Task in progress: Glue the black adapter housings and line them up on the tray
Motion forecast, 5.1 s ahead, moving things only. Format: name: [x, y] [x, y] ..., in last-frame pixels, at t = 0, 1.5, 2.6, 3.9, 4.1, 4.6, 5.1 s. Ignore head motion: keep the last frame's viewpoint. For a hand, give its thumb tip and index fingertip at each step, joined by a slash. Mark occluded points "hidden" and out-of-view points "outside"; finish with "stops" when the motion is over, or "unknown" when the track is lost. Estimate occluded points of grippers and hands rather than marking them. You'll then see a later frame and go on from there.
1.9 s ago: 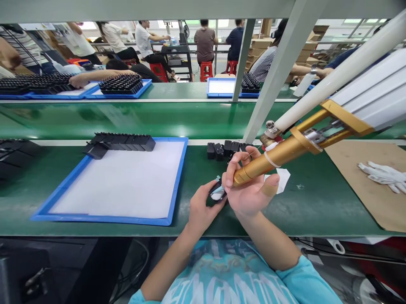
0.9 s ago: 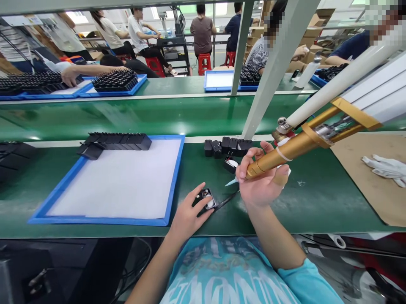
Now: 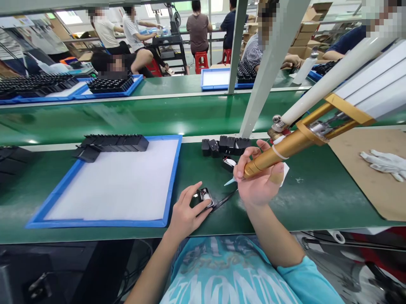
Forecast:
black adapter housing: [204, 199] [204, 199] [204, 199] [199, 189] [198, 189] [192, 202] [194, 202]
left hand: [207, 206]/[210, 201] [205, 205]/[210, 200] [208, 206]/[205, 195] [202, 187]/[199, 178] [202, 187]/[200, 177] [183, 187]/[198, 177] [182, 192]/[194, 176]
right hand: [285, 160]/[259, 143] [286, 160]/[260, 144] [284, 160]/[260, 145] [285, 160]/[261, 145] [285, 160]/[262, 144] [282, 161]/[267, 149] [274, 162]/[265, 149]

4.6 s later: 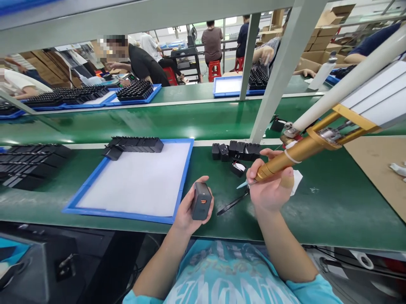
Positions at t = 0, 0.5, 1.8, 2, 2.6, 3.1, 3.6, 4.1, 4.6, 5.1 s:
gold glue dispenser with blue nozzle: [301, 151] [301, 152] [290, 146] [287, 146] [286, 147] [286, 150] [288, 148] [292, 147] [285, 154] [260, 140]
black adapter housing: [201, 201] [203, 201] [165, 153] [161, 142] [162, 146] stops
black adapter housing: [277, 125] [277, 125] [277, 125] [277, 125] [277, 125] [237, 104] [201, 163] [196, 199] [193, 207] [187, 199]
dark gray adapter housing: [216, 151] [216, 151] [216, 151] [216, 151] [216, 151] [216, 151] [214, 170] [211, 181] stops
left hand: [194, 186]/[208, 178] [192, 190]/[204, 177] [173, 155]/[168, 146] [168, 142]/[165, 137] [196, 135]/[196, 137] [228, 126]/[216, 115] [201, 180]/[199, 159] [208, 202]/[201, 179] [205, 207]/[202, 191] [205, 196]/[200, 188]
right hand: [290, 166]/[275, 154] [282, 166]/[274, 154] [245, 170]/[271, 146] [246, 170]/[270, 147] [249, 170]/[269, 148] [250, 172]/[267, 149] [251, 170]/[268, 150] [252, 168]/[271, 147] [252, 167]/[264, 151] [225, 153]/[229, 138]

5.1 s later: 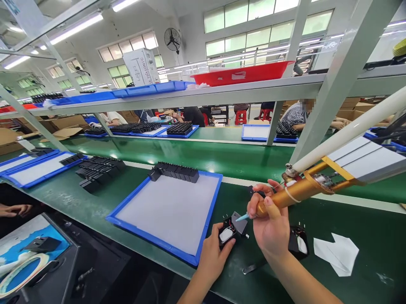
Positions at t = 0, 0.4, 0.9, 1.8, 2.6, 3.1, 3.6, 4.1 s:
gold glue dispenser with blue nozzle: [300, 191] [304, 196] [304, 193] [302, 196] [304, 194] [304, 193] [304, 195] [309, 201]
black adapter housing: [226, 234] [231, 227] [233, 222] [232, 225] [238, 218] [242, 220] [242, 219] [246, 227]
left hand: [232, 239]/[227, 228] [234, 233]/[225, 222] [233, 230]/[228, 218] [238, 237]/[233, 218] [234, 230]/[229, 216] [232, 232]/[228, 217] [232, 232]/[229, 217] [248, 240]/[244, 219]
right hand: [266, 196]/[269, 183] [266, 199]/[268, 188] [267, 198]/[269, 186] [266, 198]/[268, 186] [292, 204]/[272, 189] [294, 204]/[271, 197] [294, 207]/[271, 190] [296, 213]/[272, 200]

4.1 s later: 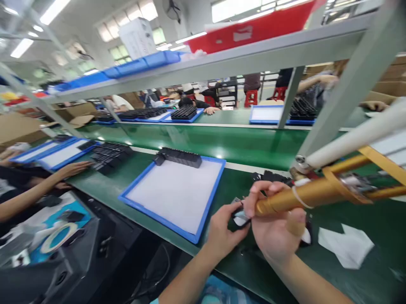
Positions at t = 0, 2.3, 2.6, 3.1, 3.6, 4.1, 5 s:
gold glue dispenser with blue nozzle: [317, 193] [306, 190] [309, 188] [307, 187] [307, 185] [307, 181] [320, 181]
black adapter housing: [239, 217] hidden [237, 226] [235, 226] [232, 224] [226, 224] [214, 224]
right hand: [298, 207]/[271, 190] [297, 200]/[267, 179] [296, 200]/[266, 179] [291, 197]/[267, 178] [287, 196]/[268, 177] [285, 193]/[271, 175] [292, 191]/[285, 173]

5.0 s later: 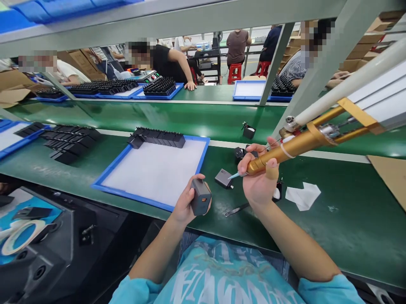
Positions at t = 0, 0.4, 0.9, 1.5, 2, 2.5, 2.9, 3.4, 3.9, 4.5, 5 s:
gold glue dispenser with blue nozzle: [297, 146] [309, 156] [315, 158] [321, 161] [319, 163] [322, 161] [323, 161] [322, 162] [320, 162] [317, 163] [317, 160]
black adapter housing: [200, 197] [197, 200] [209, 196] [212, 192] [210, 195] [209, 189] [210, 194] [202, 166] [184, 141] stops
black adapter housing: [249, 132] [249, 132] [249, 132] [249, 132] [249, 132] [249, 132] [249, 132] [249, 132] [249, 132] [214, 115] [227, 118]
black adapter housing: hidden hidden hidden hidden hidden [239, 121] [239, 121] [239, 121] [239, 121] [239, 121] [229, 122]
left hand: [193, 188]/[203, 178] [188, 198]/[198, 183] [211, 200]/[211, 183] [217, 194]/[210, 189] [217, 196]/[209, 191] [204, 180]/[212, 185] [200, 186]/[217, 188] [205, 167]/[201, 162] [188, 130]/[177, 123] [207, 123]/[205, 121] [226, 132]/[220, 124]
right hand: [272, 158]/[267, 143] [287, 167]/[279, 150] [295, 170]/[288, 154] [303, 175]/[296, 158] [303, 176]/[297, 159] [302, 176]/[298, 160] [298, 173]/[293, 162] [298, 172]/[290, 160] [297, 172]/[288, 162] [298, 172]/[288, 161] [294, 170]/[286, 160]

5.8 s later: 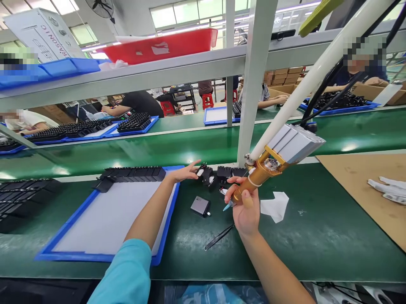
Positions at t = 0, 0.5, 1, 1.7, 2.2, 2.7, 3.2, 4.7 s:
gold glue dispenser with blue nozzle: [258, 176] [259, 177] [260, 180] [252, 183] [246, 191] [246, 190] [239, 190] [256, 182]
black adapter housing: [200, 172] [181, 184] [182, 235] [185, 239] [186, 237] [186, 239] [193, 234] [192, 222]
left hand: [201, 178]/[202, 161] [183, 186]/[184, 178] [188, 247]/[184, 230] [196, 243]/[194, 223] [199, 238]/[194, 224] [200, 240]/[195, 227] [208, 233]/[202, 220] [203, 221]/[204, 212]
right hand: [245, 190]/[239, 182] [244, 192]/[238, 185] [244, 194]/[237, 187] [233, 198]/[235, 185] [235, 209]/[218, 190] [238, 208]/[220, 192] [229, 209]/[214, 189] [249, 198]/[236, 182]

